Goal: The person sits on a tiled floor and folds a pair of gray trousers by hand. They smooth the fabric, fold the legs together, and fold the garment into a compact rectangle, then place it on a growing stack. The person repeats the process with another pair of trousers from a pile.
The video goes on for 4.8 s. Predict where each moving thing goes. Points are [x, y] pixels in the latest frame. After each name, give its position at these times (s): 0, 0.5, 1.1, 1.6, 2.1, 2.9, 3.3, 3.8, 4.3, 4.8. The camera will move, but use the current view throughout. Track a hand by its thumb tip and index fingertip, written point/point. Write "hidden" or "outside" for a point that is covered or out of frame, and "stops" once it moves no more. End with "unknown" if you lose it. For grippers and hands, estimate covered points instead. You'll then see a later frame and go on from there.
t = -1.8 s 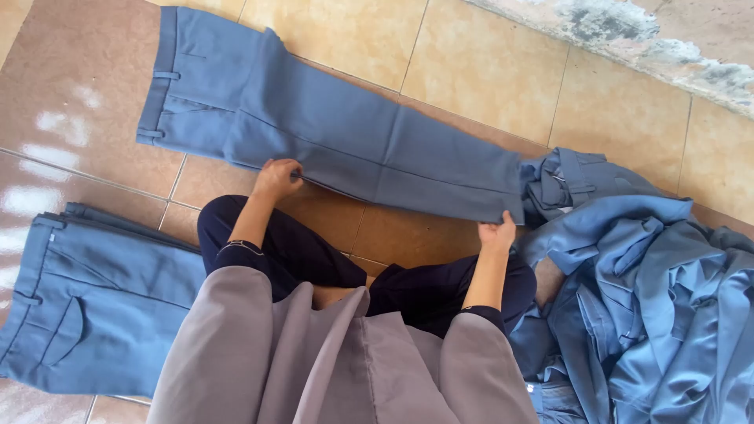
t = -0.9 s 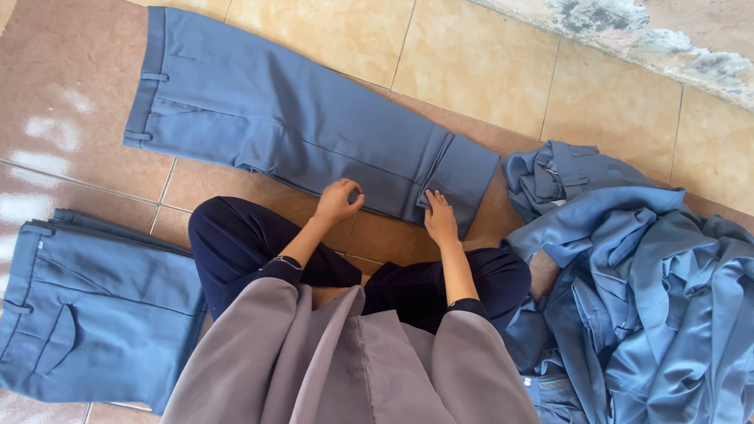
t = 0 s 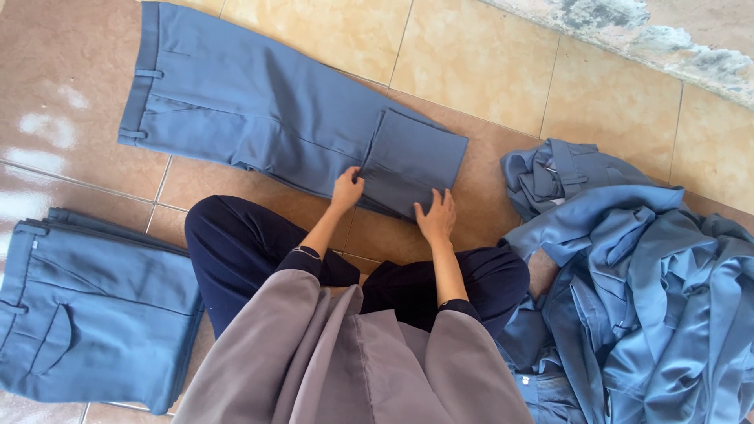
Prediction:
blue-gray trousers: [295, 118] [287, 114] [277, 114] [302, 118] [397, 158] [371, 152] [365, 153] [365, 152] [360, 148] [344, 142]
left hand: [358, 178]/[358, 169] [299, 147]/[302, 136] [288, 162]/[272, 144] [308, 175]/[297, 161] [312, 174]/[291, 147] [311, 177]/[291, 149] [311, 178]/[290, 149] [342, 177]/[338, 168] [388, 182]/[384, 181] [284, 135]/[284, 132]
right hand: [416, 204]/[434, 190] [407, 200]/[418, 196] [396, 210]/[406, 198] [449, 196]/[450, 183] [540, 221]/[545, 201] [419, 200]/[424, 185] [389, 209]/[389, 199] [404, 207]/[404, 192] [385, 214]/[391, 198] [400, 208]/[411, 188]

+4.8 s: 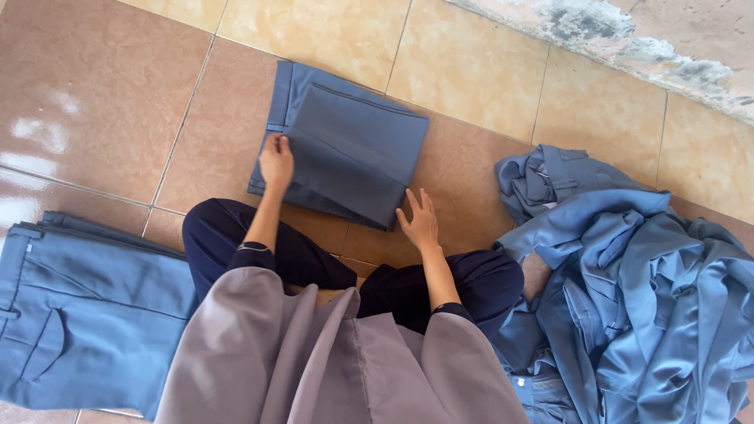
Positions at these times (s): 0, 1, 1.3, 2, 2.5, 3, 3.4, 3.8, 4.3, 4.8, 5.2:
blue-gray trousers: [342, 146] [340, 146] [361, 172] [377, 156] [394, 150] stops
left hand: [282, 138]/[282, 136] [313, 207]/[320, 184] [304, 181]/[301, 161] [319, 183]/[308, 167] [319, 192]/[315, 185] [321, 193]/[315, 193] [338, 183]/[323, 171] [341, 184]/[325, 170] [344, 183]/[331, 177] stops
right hand: [397, 210]/[407, 191] [365, 218]/[375, 223] [356, 243]/[354, 229] [370, 219]/[373, 190] [423, 203]/[430, 197] [417, 207]/[433, 206] [419, 213]/[436, 212] [409, 204]/[429, 203] [404, 205]/[416, 200] [420, 208]/[443, 203] [415, 210]/[433, 210]

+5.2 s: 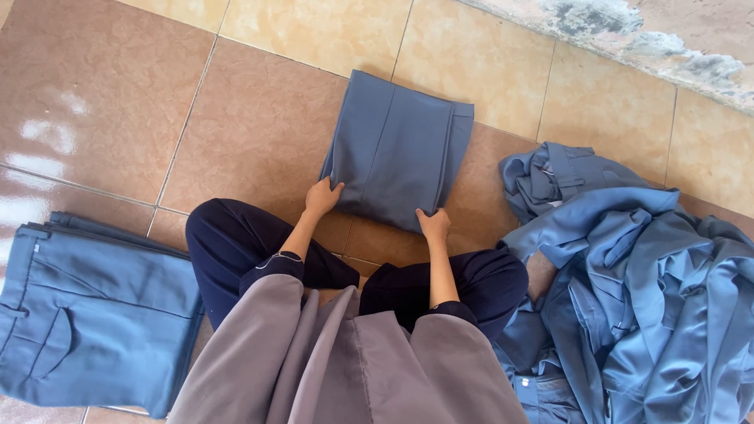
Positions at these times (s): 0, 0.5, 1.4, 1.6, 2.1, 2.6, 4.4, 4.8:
left hand: [343, 184]/[330, 180] [344, 184]/[330, 179] [345, 179]/[327, 181] [341, 180]/[333, 189] [340, 174]/[331, 186] [336, 195]/[322, 181] [365, 191]/[358, 187] [332, 191]/[320, 187]
right hand: [418, 210]/[436, 209] [403, 206]/[431, 198] [411, 207]/[430, 207] [410, 207]/[424, 206] [417, 198]/[428, 200] [429, 204]/[436, 210] [397, 186]/[402, 174] [435, 205]/[450, 198]

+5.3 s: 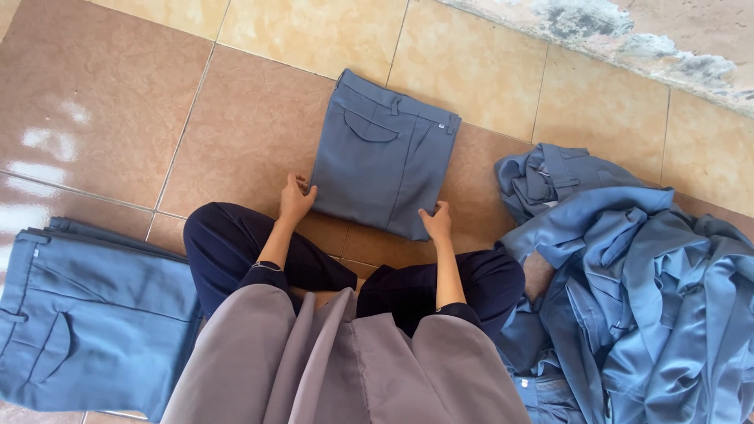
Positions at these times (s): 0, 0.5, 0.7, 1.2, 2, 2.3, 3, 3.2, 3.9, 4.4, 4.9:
left hand: [315, 188]/[305, 181] [317, 190]/[309, 192] [313, 186]/[307, 187] [315, 199]/[309, 199] [307, 197]/[303, 194] [309, 208]/[303, 202] [315, 200]/[308, 195] [317, 198]/[309, 188] [325, 176]/[317, 177] [317, 174]/[312, 176] [324, 174]/[312, 177]
right hand: [420, 210]/[437, 203] [427, 203]/[434, 209] [431, 204]/[435, 210] [418, 213]/[433, 223] [427, 207]/[431, 225] [421, 215]/[431, 230] [423, 213]/[435, 216] [425, 213]/[437, 207] [428, 198]/[438, 194] [436, 198]/[439, 198] [432, 195]/[444, 198]

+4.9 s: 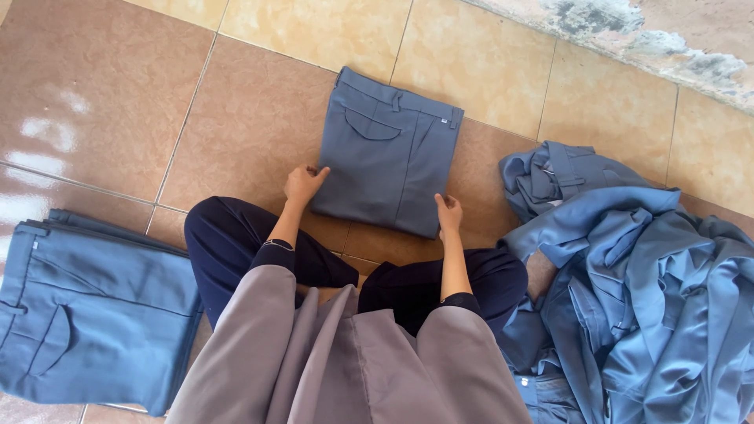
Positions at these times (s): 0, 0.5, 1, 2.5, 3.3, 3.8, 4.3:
blue-gray trousers: [386, 152] [379, 173] [382, 172] [162, 199] outside [118, 301] [115, 311]
left hand: [326, 171]/[314, 174] [343, 190]/[321, 185] [334, 166]/[328, 167] [28, 256]/[55, 269] outside [112, 367]/[121, 372] [137, 371]/[114, 385]
right hand: [435, 194]/[446, 197] [417, 199]/[430, 204] [422, 187]/[433, 192] [238, 166]/[259, 137] [31, 260]/[46, 231] [186, 242]/[196, 236] [172, 258]/[177, 244]

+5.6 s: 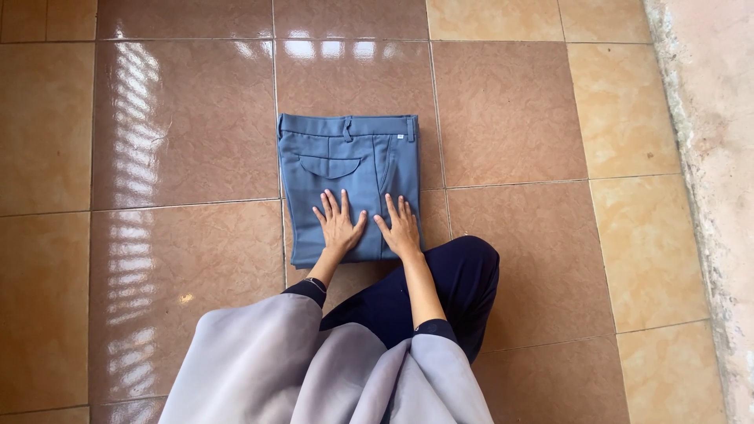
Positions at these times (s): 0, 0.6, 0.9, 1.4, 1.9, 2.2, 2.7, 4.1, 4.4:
left hand: [366, 213]/[344, 190] [437, 207]/[427, 176] [498, 231]/[498, 195] [588, 332]/[608, 300] outside outside outside outside outside
right hand: [375, 216]/[387, 194] [447, 208]/[468, 185] [516, 242]/[547, 227] [612, 370]/[651, 376] outside outside outside outside outside

